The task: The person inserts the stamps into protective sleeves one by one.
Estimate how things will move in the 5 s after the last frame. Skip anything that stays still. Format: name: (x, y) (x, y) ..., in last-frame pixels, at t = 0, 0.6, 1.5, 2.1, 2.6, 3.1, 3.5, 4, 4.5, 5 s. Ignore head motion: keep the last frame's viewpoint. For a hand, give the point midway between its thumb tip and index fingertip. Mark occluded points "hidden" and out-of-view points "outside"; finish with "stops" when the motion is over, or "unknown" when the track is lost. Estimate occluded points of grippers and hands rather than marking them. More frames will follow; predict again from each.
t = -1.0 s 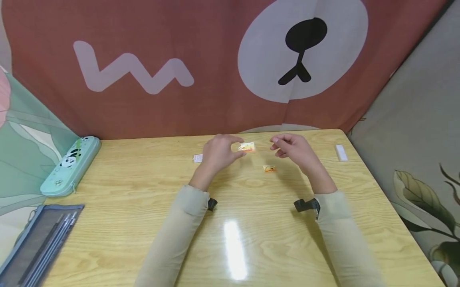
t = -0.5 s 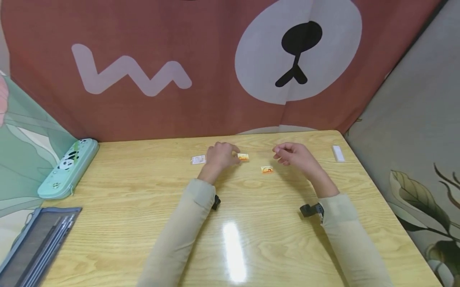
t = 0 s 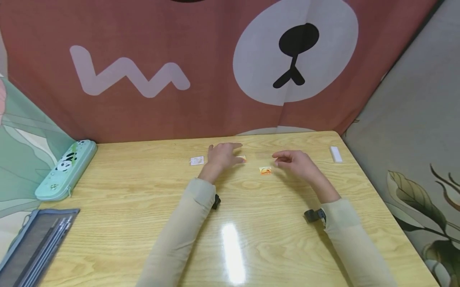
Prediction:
orange and yellow stamp: (265, 170) (265, 170) (266, 170) (265, 171) (270, 150) (252, 147) (243, 147) (241, 151) stops
clear plastic sleeve: hidden hidden hidden hidden hidden (234, 145) (225, 146) (228, 153) (226, 154) (224, 154)
left hand: (246, 152) (256, 153) (260, 155) (260, 157) (255, 147) (236, 145) (229, 152) stops
right hand: (276, 159) (271, 168) (268, 169) (269, 170) (274, 152) (256, 146) (246, 147) stops

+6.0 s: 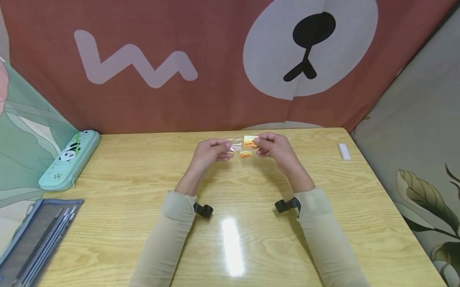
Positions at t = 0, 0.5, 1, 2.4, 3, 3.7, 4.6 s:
right hand: (257, 140) (255, 139) (253, 142) (253, 145) stops

